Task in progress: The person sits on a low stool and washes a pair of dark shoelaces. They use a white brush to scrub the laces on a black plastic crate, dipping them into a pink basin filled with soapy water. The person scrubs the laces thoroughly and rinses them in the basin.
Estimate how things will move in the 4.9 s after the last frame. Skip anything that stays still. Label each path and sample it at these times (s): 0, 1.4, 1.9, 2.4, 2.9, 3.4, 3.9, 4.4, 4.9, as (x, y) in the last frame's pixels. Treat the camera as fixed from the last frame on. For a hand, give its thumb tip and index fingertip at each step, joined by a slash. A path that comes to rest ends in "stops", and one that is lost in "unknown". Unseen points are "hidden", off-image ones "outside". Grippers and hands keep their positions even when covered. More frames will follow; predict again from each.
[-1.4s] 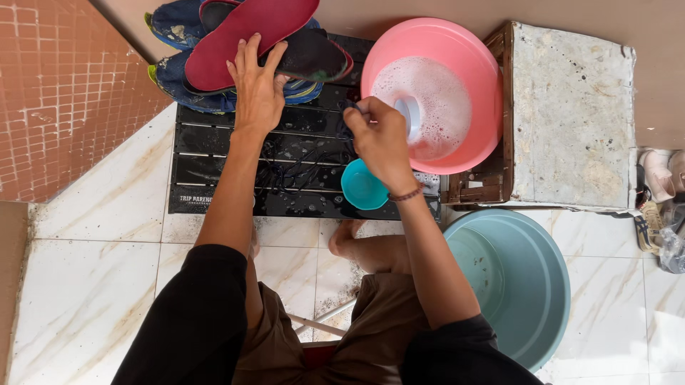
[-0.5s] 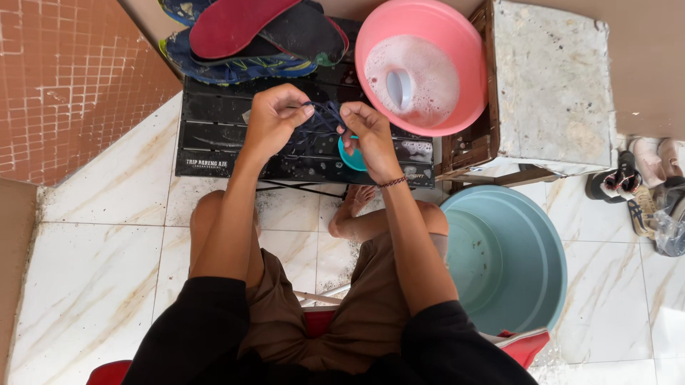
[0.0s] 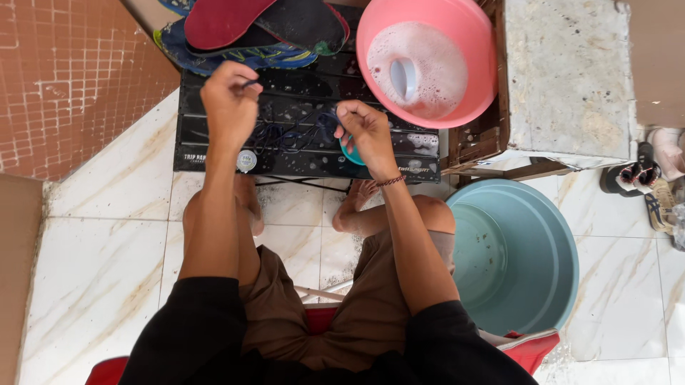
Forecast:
dark navy shoelace: (324, 120) (314, 110) (308, 112) (321, 97) (341, 108) (302, 80) (344, 87) (349, 75) (312, 62)
small teal cup: (355, 148) (413, 146) (420, 153) stops
left hand: (250, 85)/(257, 79) (329, 109)/(332, 100) (313, 104)/(310, 99) (297, 84)/(304, 93) (335, 104)/(340, 111) (236, 60)/(251, 54) (327, 84)/(336, 72) (353, 58)/(368, 54) (270, 49)/(280, 48)
right hand: (340, 109)/(335, 118) (414, 147)/(426, 151) (351, 114)/(346, 122) (370, 97)/(361, 87) (362, 104)/(347, 100) (368, 93)/(363, 107) (407, 25)/(396, 22) (336, 91)/(328, 96) (371, 67)/(361, 80)

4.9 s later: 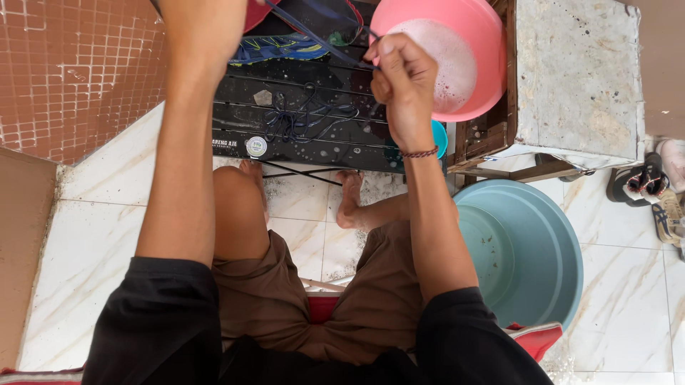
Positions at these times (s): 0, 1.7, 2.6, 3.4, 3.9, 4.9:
dark navy shoelace: (326, 41) (351, 29) (309, 57) (315, 87) (295, 58) (295, 67)
left hand: (286, 27)/(297, 26) (271, 10)/(277, 54) (259, 18)/(243, 37) (237, 31)/(239, 54) (288, 41)/(296, 54) unknown
right hand: (384, 46)/(374, 59) (510, 20)/(481, 23) (369, 85)/(349, 96) (382, 98)/(371, 108) (314, 113)/(325, 78) (335, 96)/(321, 113)

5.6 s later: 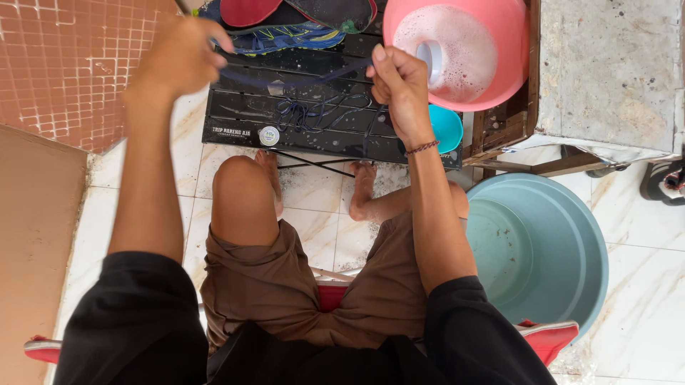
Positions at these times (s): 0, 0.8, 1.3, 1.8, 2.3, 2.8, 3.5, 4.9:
dark navy shoelace: (305, 82) (340, 61) (332, 62) (362, 84) (346, 90) (347, 101) (283, 90) (325, 95)
left hand: (213, 64)/(229, 55) (302, 48)/(301, 80) (337, 17)/(323, 47) (342, 85)/(349, 93) (355, 116)/(347, 65) (336, 105)/(347, 96) (270, 99)/(265, 94) (310, 103)/(306, 110)
right hand: (376, 49)/(370, 75) (401, 49)/(390, 68) (342, 88)/(331, 103) (393, 68)/(379, 89) (356, 76)/(341, 90) (353, 85)/(344, 95) (322, 137)/(318, 103) (357, 95)/(357, 93)

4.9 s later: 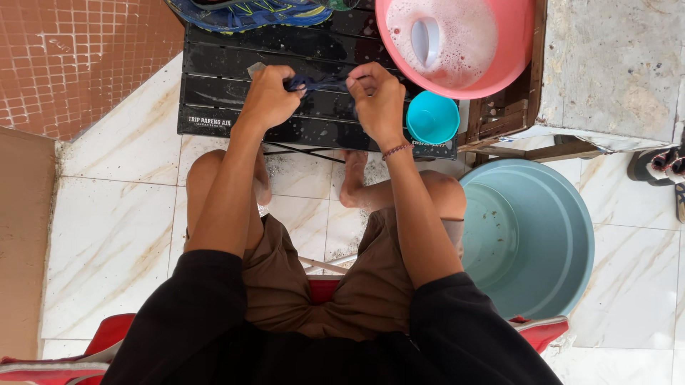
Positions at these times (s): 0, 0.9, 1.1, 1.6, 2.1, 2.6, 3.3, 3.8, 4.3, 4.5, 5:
dark navy shoelace: (316, 81) (323, 112) (327, 115) (346, 68) (391, 53) (304, 90) (351, 99) (355, 100) (324, 106) stops
white scrub brush: (425, 42) (424, 46) (429, 34) (430, 30) (426, 29) (423, 36) (422, 36) (447, 27) (339, 88) (360, 84) (354, 85)
left hand: (299, 90)/(295, 98) (304, 128)/(305, 103) (308, 129)/(310, 120) (349, 53)/(344, 42) outside/(365, 10) (278, 77)/(280, 74) (340, 110)/(343, 80) (339, 110)/(337, 94) (313, 108)/(319, 113) (303, 113)/(317, 111) (304, 113)/(312, 114)
right hand: (351, 82)/(351, 80) (413, 58)/(431, 31) (413, 52)/(433, 19) (409, 35)/(440, 4) (410, 34)/(429, 13) (404, 45)/(428, 23) (404, 41)/(430, 19) (427, 11)/(440, 9) (327, 85)/(342, 72) (347, 86)/(363, 72) (337, 89)/(353, 73)

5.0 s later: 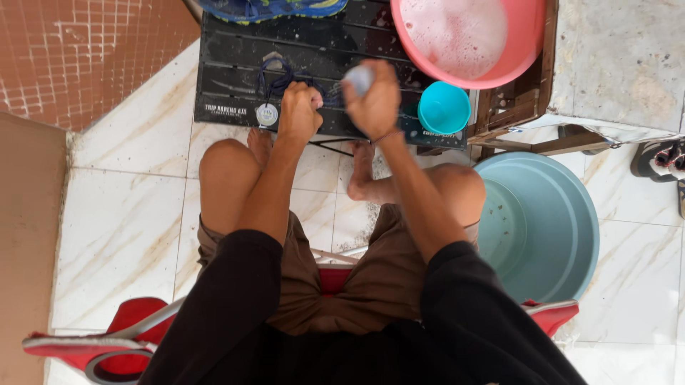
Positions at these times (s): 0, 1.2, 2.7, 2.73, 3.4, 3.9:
dark navy shoelace: (332, 98) (314, 102) (318, 105) (311, 104) (324, 101) (326, 100)
white scrub brush: (359, 80) (338, 90) (352, 89) (337, 91) (368, 83) (372, 77)
left hand: (307, 108)/(316, 109) (298, 113)/(302, 108) (290, 112)/(298, 110) (291, 112)/(298, 110) (291, 110)/(299, 108) (297, 117)/(298, 105)
right hand: (341, 85)/(357, 68) (329, 91)/(346, 81) (339, 86)/(358, 82) (324, 88)/(343, 84) (353, 82)/(370, 78) (360, 72)/(377, 70)

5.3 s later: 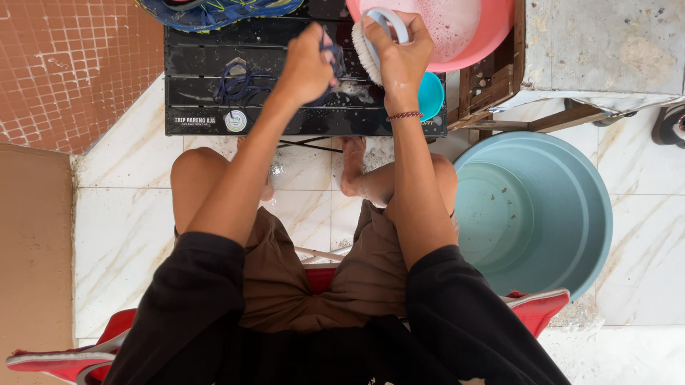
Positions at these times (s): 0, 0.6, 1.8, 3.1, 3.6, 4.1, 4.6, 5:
dark navy shoelace: (335, 62) (310, 89) (302, 108) (305, 103) (316, 99) (314, 99) (309, 100) (318, 106)
white scrub brush: (377, 41) (354, 52) (311, 89) (324, 84) (337, 79) (337, 76) (327, 86) (340, 82)
left hand: (326, 59)/(329, 53) (289, 111)/(291, 93) (287, 125)/(294, 118) (297, 113)/(295, 116) (299, 117)/(296, 120) (301, 118)/(297, 120) stops
right hand: (366, 19)/(380, 21) (335, 38)/(355, 28) (305, 86)/(315, 63) (307, 88)/(320, 68) (325, 85)/(339, 67) (323, 87)/(336, 72) (320, 90)/(333, 68) (328, 88)/(344, 78)

